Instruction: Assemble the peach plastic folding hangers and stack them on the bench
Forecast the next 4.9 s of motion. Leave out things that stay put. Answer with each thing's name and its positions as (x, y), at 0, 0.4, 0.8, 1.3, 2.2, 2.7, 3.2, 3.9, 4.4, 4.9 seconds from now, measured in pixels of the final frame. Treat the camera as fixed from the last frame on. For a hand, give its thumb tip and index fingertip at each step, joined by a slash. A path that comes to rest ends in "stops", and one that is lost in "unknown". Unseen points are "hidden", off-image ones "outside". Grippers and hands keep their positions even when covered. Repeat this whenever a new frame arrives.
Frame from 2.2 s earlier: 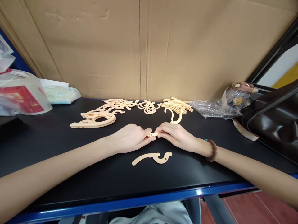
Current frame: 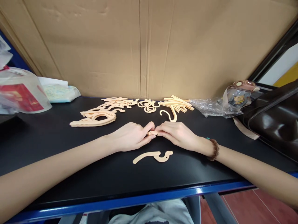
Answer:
peach folding hanger: (170, 120) (171, 120) (170, 121) (171, 120) (175, 120) (172, 121) (171, 121) (170, 119) (168, 126) (162, 133)
left hand: (153, 135)/(149, 133) (153, 136)/(152, 130) (154, 138)/(149, 135) (156, 138)/(145, 137) (157, 137)/(144, 140) (156, 137)/(144, 139) (156, 137)/(156, 126) (155, 136)/(156, 123) (146, 125)/(152, 119) (154, 137)/(153, 132)

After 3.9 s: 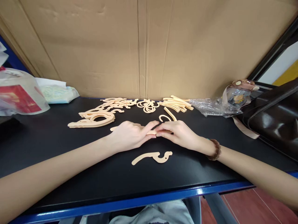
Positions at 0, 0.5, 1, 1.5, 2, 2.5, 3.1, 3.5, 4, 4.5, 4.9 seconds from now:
peach folding hanger: (169, 119) (167, 126) (161, 134) (161, 132) (161, 136) (155, 145) (144, 148) (140, 157) (132, 166) (117, 144) (117, 144)
peach notched hanger end piece: (152, 155) (152, 155) (152, 155) (152, 155) (152, 155) (153, 153) (171, 127) (171, 130) (176, 134) (181, 136) (178, 140)
left hand: (154, 136)/(155, 124) (145, 125)/(151, 120) (153, 137)/(153, 132) (142, 126)/(150, 124) (148, 126)/(149, 127) (153, 133)/(155, 134) (141, 130)/(150, 127) (142, 137)/(157, 138) (156, 143)/(148, 138) (150, 151)/(162, 143) (150, 151)/(162, 138)
right hand: (158, 134)/(154, 134) (158, 135)/(156, 133) (159, 131)/(157, 130) (165, 123)/(164, 125) (162, 126)/(160, 129) (156, 160)/(156, 148) (174, 124)/(169, 128) (169, 129)/(171, 131) (170, 130)/(179, 126) (176, 130)/(173, 131) (170, 138)/(167, 135)

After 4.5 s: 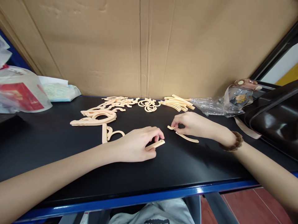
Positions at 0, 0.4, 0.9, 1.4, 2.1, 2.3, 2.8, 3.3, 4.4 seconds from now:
peach folding hanger: (119, 142) (119, 142) (119, 139) (117, 135) (119, 128) (119, 129) (120, 130) (120, 131) (124, 131)
peach notched hanger end piece: (182, 135) (179, 139) (172, 141) (174, 134) (171, 129) (170, 131) (170, 134) (168, 132) (162, 127)
left hand: (152, 150)/(163, 142) (151, 149)/(163, 137) (152, 142)/(163, 135) (150, 144)/(161, 130) (159, 133)/(154, 134) (159, 133)/(152, 135) (157, 135)/(152, 137) (159, 136)/(154, 135) (160, 142)/(157, 140)
right hand: (177, 129)/(174, 130) (171, 137)/(168, 134) (165, 128)/(164, 128) (170, 134)/(161, 124) (165, 136)/(168, 128) (165, 138)/(166, 129) (166, 140)/(168, 132) (165, 145)/(164, 135) (164, 127)/(162, 127)

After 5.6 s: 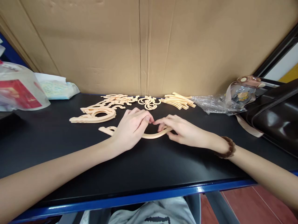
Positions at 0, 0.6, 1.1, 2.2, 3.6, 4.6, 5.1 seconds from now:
peach folding hanger: (146, 134) (167, 141) (161, 134) hidden (98, 112) stops
left hand: (149, 117)/(152, 125) (166, 155)/(168, 130) (162, 141)/(160, 127) unknown
right hand: (170, 132)/(154, 126) (165, 122)/(159, 122) (164, 130)/(160, 129) (167, 117)/(163, 123) (164, 123)/(161, 127) stops

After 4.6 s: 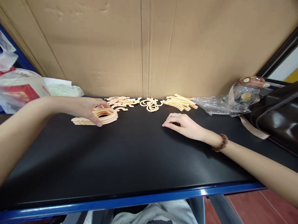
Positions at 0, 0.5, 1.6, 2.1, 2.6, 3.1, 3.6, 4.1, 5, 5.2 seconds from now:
pair of peach hanger end pieces: hidden hidden hidden hidden hidden (123, 95) (124, 80) (148, 137) (155, 140) (155, 140)
left hand: (106, 122)/(110, 110) (102, 124)/(109, 106) (116, 99)/(118, 96) (121, 97)/(124, 96) (124, 99)/(122, 97) (124, 97)/(123, 96) (132, 79)/(129, 78) (164, 134)/(157, 131) (150, 108)/(148, 109) (150, 108)/(149, 108)
right hand: (166, 125)/(163, 128) (166, 125)/(163, 128) (165, 125)/(162, 129) (165, 125)/(161, 129) (165, 125)/(161, 128) (165, 125)/(162, 129) (165, 125)/(162, 129) (165, 123)/(161, 123) (170, 118)/(166, 115) (170, 117)/(166, 114)

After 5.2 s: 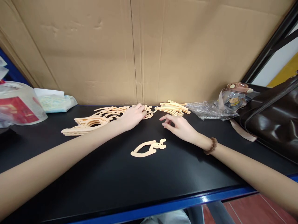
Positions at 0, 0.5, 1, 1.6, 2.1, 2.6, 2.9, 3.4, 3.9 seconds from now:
peach hanger hook: hidden hidden (148, 114) (145, 139) (155, 141) (150, 143) stops
curved peach hanger arm: hidden hidden hidden hidden hidden hidden (176, 111) (144, 123) (152, 126)
curved peach hanger arm: hidden hidden hidden hidden hidden hidden (176, 112) (152, 128) (163, 118)
left hand: (145, 115)/(143, 116) (142, 115)/(143, 117) (143, 111)/(146, 113) (150, 140)/(147, 144) (152, 139)/(155, 139) (147, 116)/(145, 113) (151, 123)/(149, 115) (138, 121)/(140, 114) (141, 121)/(140, 124)
right hand: (164, 124)/(160, 121) (181, 110)/(179, 107) (181, 110)/(180, 109) (181, 111)/(181, 112) (178, 112)/(179, 113) (179, 112)/(180, 114) (181, 110)/(182, 115) (160, 126)/(162, 129) (164, 119)/(167, 127)

